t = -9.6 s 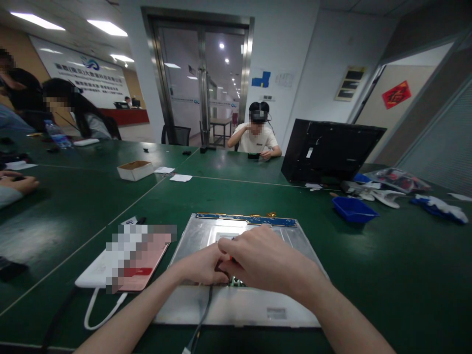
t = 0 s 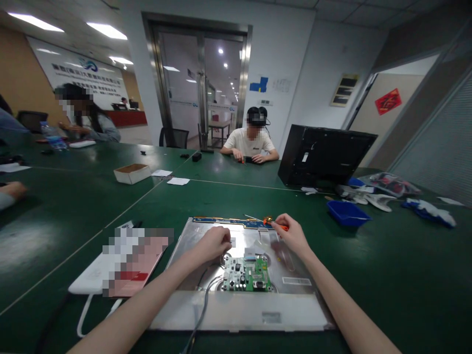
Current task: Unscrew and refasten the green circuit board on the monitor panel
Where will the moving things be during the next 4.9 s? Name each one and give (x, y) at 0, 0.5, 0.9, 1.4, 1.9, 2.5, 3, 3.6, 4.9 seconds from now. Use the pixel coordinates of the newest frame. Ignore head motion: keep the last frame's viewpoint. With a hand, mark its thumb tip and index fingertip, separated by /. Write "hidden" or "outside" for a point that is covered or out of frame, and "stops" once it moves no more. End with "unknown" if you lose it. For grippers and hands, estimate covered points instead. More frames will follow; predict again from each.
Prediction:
orange and black screwdriver: (271, 223) (274, 222) (277, 221) (275, 222) (281, 224) (290, 223) (287, 227) (278, 233) (276, 236)
left hand: (228, 246)/(228, 245) (237, 242)/(237, 243) (264, 259)/(266, 260) (264, 260)/(266, 261) (264, 260)/(265, 259) (268, 262)/(266, 260) (267, 263)/(266, 261) (264, 260)/(267, 260) (261, 259)/(267, 260)
right hand: (273, 223)/(276, 225) (277, 222)/(280, 223) (280, 221)/(283, 223) (279, 223)/(282, 223) (277, 225)/(284, 220) (294, 213)/(296, 211) (291, 216)/(295, 208) (276, 231)/(280, 215) (277, 235)/(278, 216)

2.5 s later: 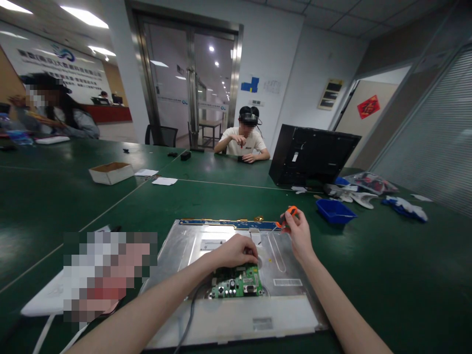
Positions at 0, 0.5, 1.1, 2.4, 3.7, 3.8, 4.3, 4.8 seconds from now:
orange and black screwdriver: (281, 223) (278, 227) (269, 234) (267, 237) stops
right hand: (286, 212)/(287, 211) (282, 216)/(286, 207) (268, 232)/(272, 215) (269, 237)/(270, 216) (267, 238)/(270, 218) (267, 238)/(270, 219) (268, 238)/(269, 217) (264, 238)/(269, 218)

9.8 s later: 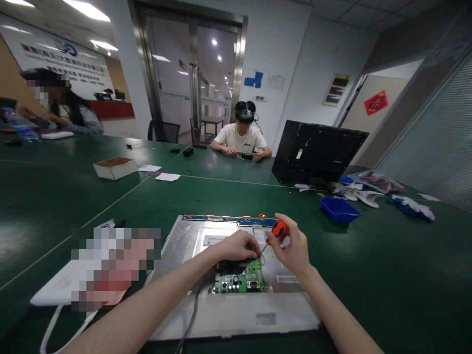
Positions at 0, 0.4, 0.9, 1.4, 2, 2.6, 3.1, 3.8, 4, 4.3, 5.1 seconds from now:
orange and black screwdriver: (273, 236) (273, 236) (273, 235) (273, 236) (273, 236) (273, 236) (264, 231) stops
right hand: (269, 232)/(274, 217) (272, 232)/(276, 214) (273, 233)/(275, 214) (269, 233)/(274, 217) (268, 232)/(274, 217) (270, 233)/(274, 217) (268, 227)/(264, 218) (270, 231)/(265, 228) (267, 229)/(267, 226) (272, 231)/(265, 226) (262, 226)/(266, 221)

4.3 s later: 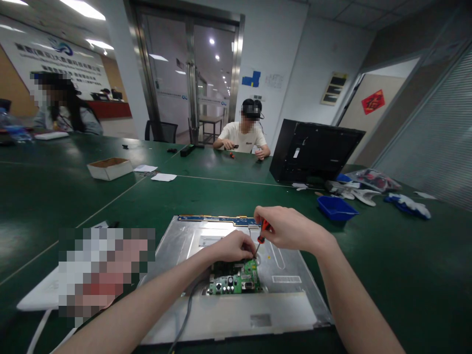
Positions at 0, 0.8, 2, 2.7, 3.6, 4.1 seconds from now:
right hand: (266, 231)/(259, 227) (257, 226)/(261, 221) (256, 229)/(259, 221) (257, 231)/(258, 224) (257, 229)/(262, 222) (255, 224)/(261, 225)

